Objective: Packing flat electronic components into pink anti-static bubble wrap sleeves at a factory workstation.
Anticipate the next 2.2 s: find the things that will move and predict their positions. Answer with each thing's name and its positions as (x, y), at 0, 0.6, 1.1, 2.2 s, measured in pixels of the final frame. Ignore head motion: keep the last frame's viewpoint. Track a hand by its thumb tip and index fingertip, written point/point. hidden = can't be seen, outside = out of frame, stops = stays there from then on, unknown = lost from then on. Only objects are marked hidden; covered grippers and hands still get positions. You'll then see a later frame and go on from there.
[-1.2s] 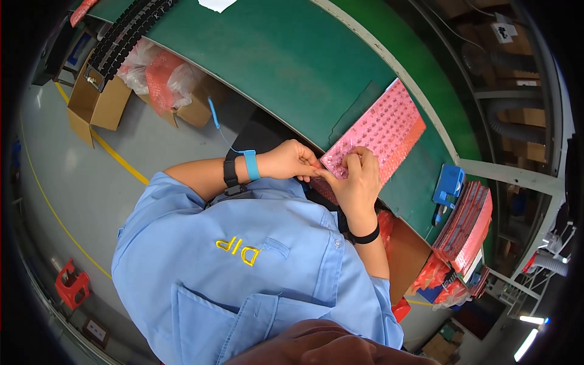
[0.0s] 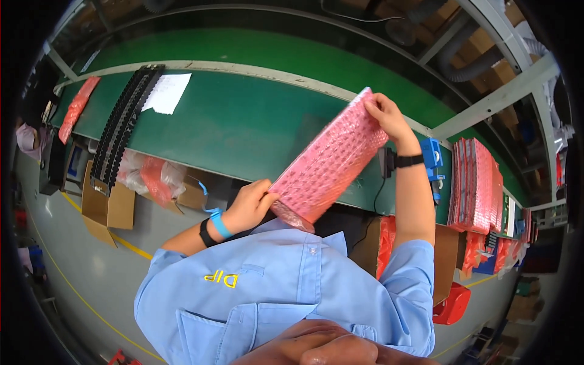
pink bubble wrap sleeve with circuit board: (327, 162) (334, 176) (334, 154) (338, 149)
left hand: (277, 195)/(270, 196) (278, 196)/(265, 198) (298, 163)/(290, 172) (289, 176)/(290, 167)
right hand: (361, 107)/(363, 106) (379, 149)/(380, 136) (347, 117)/(354, 101) (331, 193)/(331, 173)

